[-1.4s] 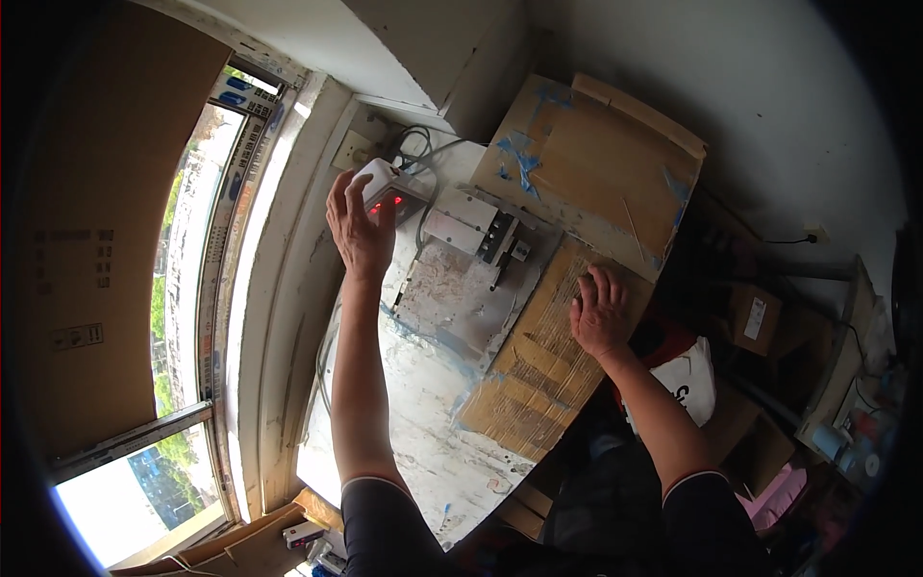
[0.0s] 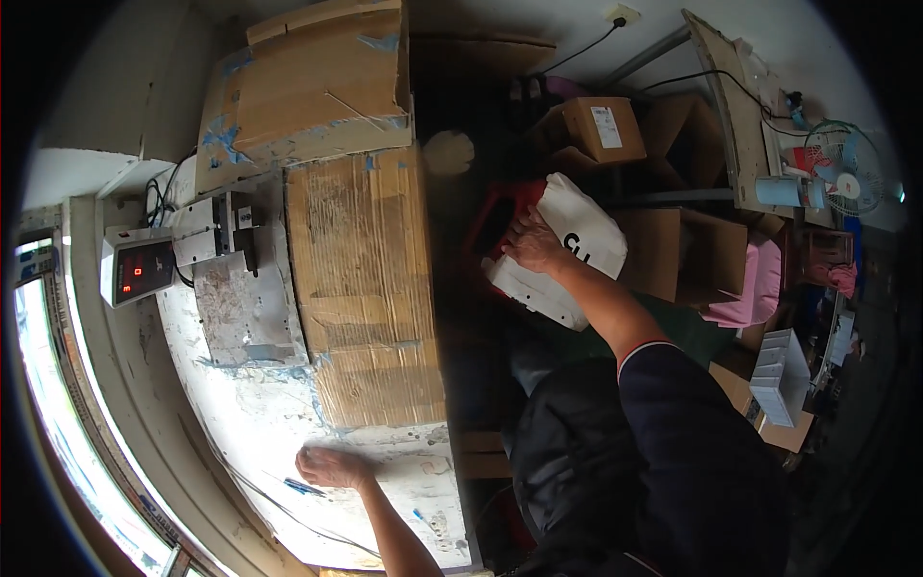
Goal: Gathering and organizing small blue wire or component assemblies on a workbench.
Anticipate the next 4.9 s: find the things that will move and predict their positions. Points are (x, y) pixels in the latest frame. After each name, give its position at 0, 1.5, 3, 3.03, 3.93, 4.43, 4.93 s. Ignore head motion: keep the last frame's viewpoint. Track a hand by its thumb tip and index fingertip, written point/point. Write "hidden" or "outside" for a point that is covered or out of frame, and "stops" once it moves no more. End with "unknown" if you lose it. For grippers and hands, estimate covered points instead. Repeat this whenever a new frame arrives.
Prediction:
left hand: (311, 449)/(303, 451) (314, 455)/(305, 456) (426, 376)/(408, 368) (426, 375)/(407, 368) (432, 360)/(415, 360) (435, 377)/(417, 380) (424, 353)/(411, 334)
right hand: (508, 246)/(511, 232) (588, 268)/(581, 258) (498, 249)/(499, 251) (498, 248)/(500, 250) (429, 215)/(429, 217) (433, 215)/(434, 213) (470, 195)/(468, 194)

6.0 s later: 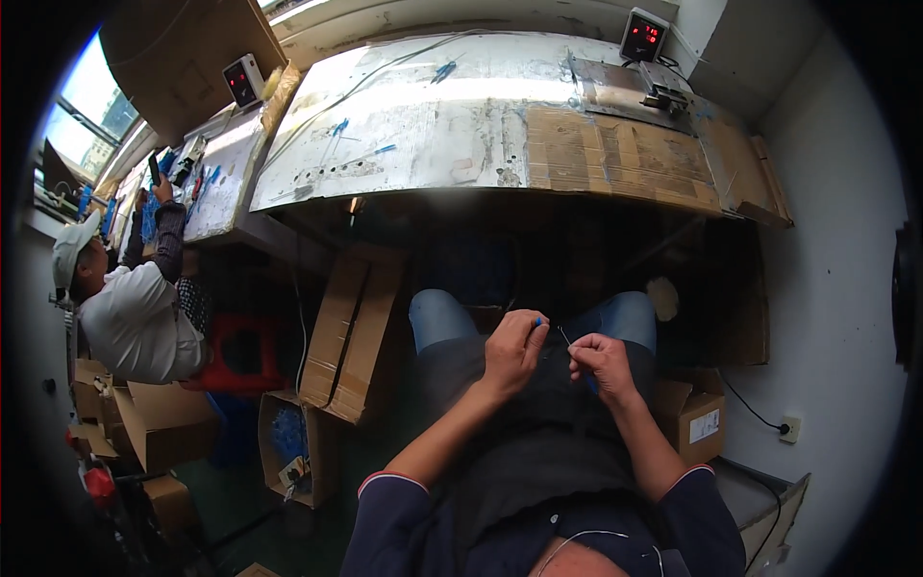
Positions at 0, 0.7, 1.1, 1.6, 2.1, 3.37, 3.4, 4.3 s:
blue-tipped wire piece: (552, 329) (587, 349) (581, 338) (648, 313) hidden hidden hidden hidden
left hand: (542, 323)/(543, 322) (569, 358)/(569, 354) (570, 339)/(578, 337) (544, 329)/(547, 328) (431, 273)/(427, 270) (452, 276)/(436, 259) (443, 275)/(426, 258) (481, 262)/(452, 248)
right hand: (578, 348)/(577, 348) (587, 348)/(574, 339) (580, 345)/(564, 341) (643, 316)/(636, 316) (556, 270)/(559, 276) (508, 275)/(508, 268) (497, 272)/(497, 264) (508, 269)/(508, 262)

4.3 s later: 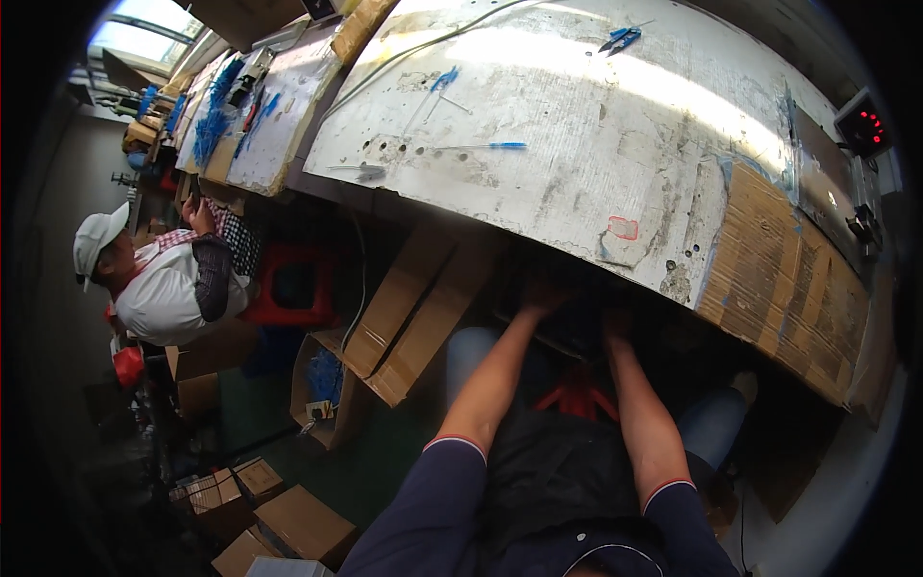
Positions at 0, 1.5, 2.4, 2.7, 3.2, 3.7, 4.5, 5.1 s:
large bundle of blue-tipped wires: hidden hidden hidden hidden (531, 290) (514, 289) (509, 304) (496, 335)
left hand: (584, 292)/(557, 257) (567, 300)/(559, 275) (540, 285)/(534, 269) (527, 280)/(523, 267) (542, 292)/(549, 265) (509, 300)/(516, 267) (495, 338)/(506, 298) (456, 367)/(482, 327)
right hand: (610, 300)/(613, 290) (592, 301)/(598, 296) (570, 288)/(567, 292) (570, 287)/(570, 286) (562, 288)/(570, 282) (551, 301)/(563, 288) (539, 336)/(557, 317) (511, 359)/(530, 332)

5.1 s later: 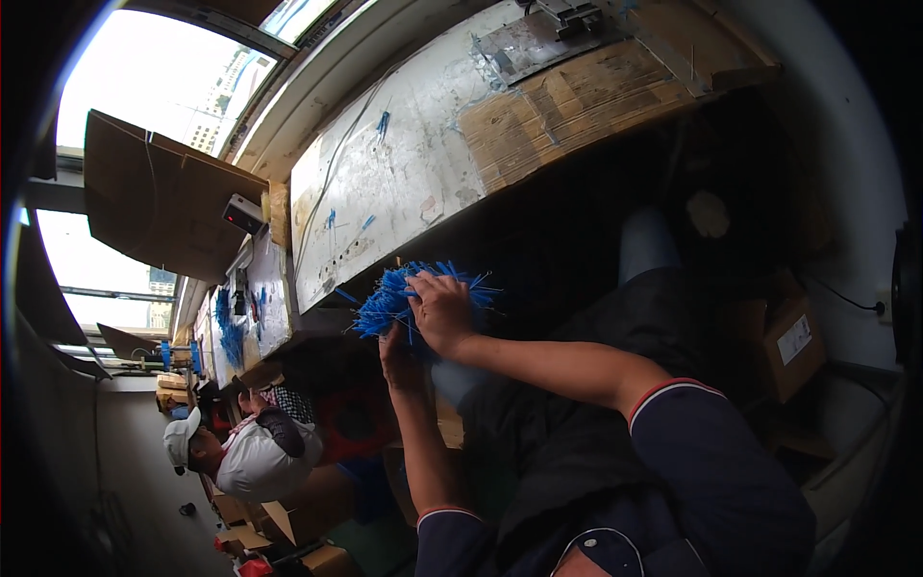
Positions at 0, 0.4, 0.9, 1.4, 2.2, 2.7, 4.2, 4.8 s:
large bundle of blue-tipped wires: (411, 300) (335, 258) (393, 134) (410, 138) stops
small bunch of blue-tipped wires: hidden hidden hidden (429, 84) (492, 113) (491, 119) (477, 129) (472, 277)
left hand: (393, 323)/(399, 300) (315, 266)/(330, 247) (368, 121)/(377, 121) (383, 125)/(381, 145) (511, 290)/(506, 293) (530, 262)/(527, 266) (500, 282)/(498, 281) (474, 295)/(481, 296)
right hand: (410, 297)/(409, 279) (333, 230)/(338, 226) (400, 97)/(407, 107) (423, 88)/(431, 101) (485, 122)/(494, 130) (485, 126)/(499, 137) (479, 133)/(492, 135) (479, 261)/(469, 252)

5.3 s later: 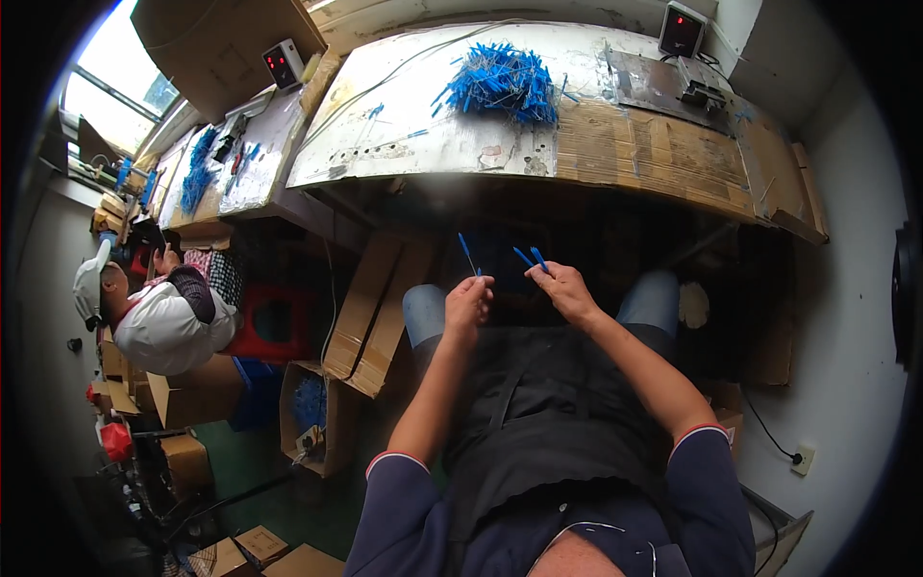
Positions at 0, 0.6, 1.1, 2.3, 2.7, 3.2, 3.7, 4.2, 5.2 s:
small bunch of blue-tipped wires: (534, 261) (526, 311) (544, 298) (664, 272) (664, 272) (668, 274) (662, 278) (657, 280) (678, 268)
blue-tipped wire piece: (467, 252) (497, 284) (522, 290) hidden hidden hidden hidden hidden hidden
left hand: (485, 278)/(494, 281) (514, 300)/(522, 297) (522, 316)/(527, 319) (632, 358)/(631, 341) (641, 364)/(642, 348) (636, 357)/(639, 345) (555, 270)/(553, 259) (510, 327)/(511, 329) (510, 247)/(509, 244)
right hand: (534, 272)/(530, 278) (518, 323)/(516, 328) (540, 310)/(533, 309) (655, 279)/(650, 275) (655, 281)/(651, 276) (659, 283)/(655, 278) (657, 281)/(651, 279) (659, 287)/(653, 284) (679, 270)/(673, 269)

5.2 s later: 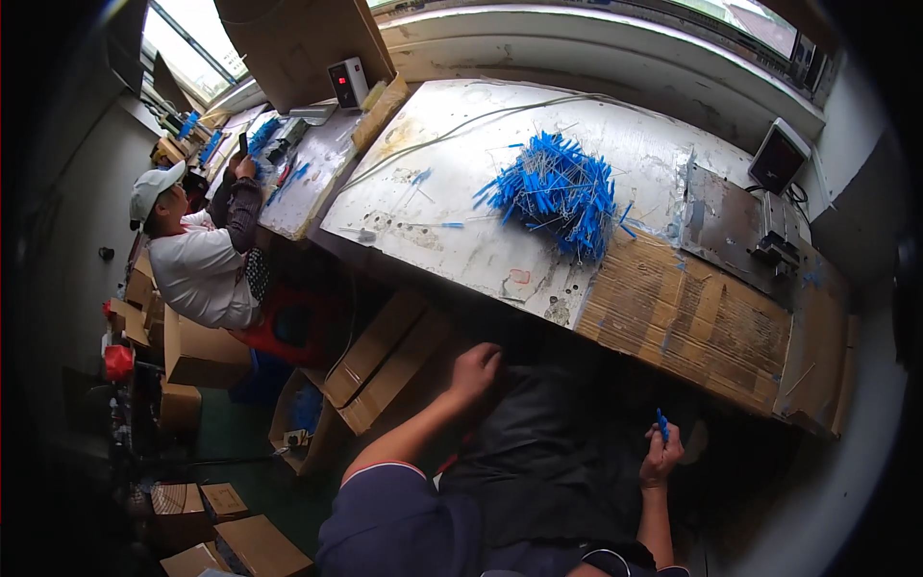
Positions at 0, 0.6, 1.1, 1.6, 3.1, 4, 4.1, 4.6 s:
small bunch of blue-tipped wires: (662, 427) (719, 360) (716, 317) (715, 309) (701, 320) (688, 315) (708, 316) (796, 345)
small cluster of blue wire parts: (421, 177) (421, 177) (399, 171) hidden (393, 163) (367, 149) (373, 163) (389, 186)
left hand: (499, 354)/(499, 349) (396, 206)/(390, 207) (388, 183)/(384, 176) (393, 184)/(390, 179) (385, 169)/(383, 169) (374, 161)/(370, 157) (384, 169)/(381, 164) (397, 190)/(398, 182)
right hand: (661, 431)/(657, 426) (709, 365)/(704, 354) (712, 330)/(709, 323) (710, 320)/(712, 313) (699, 333)/(700, 324) (689, 332)/(693, 325) (709, 328)/(707, 324) (792, 359)/(798, 359)

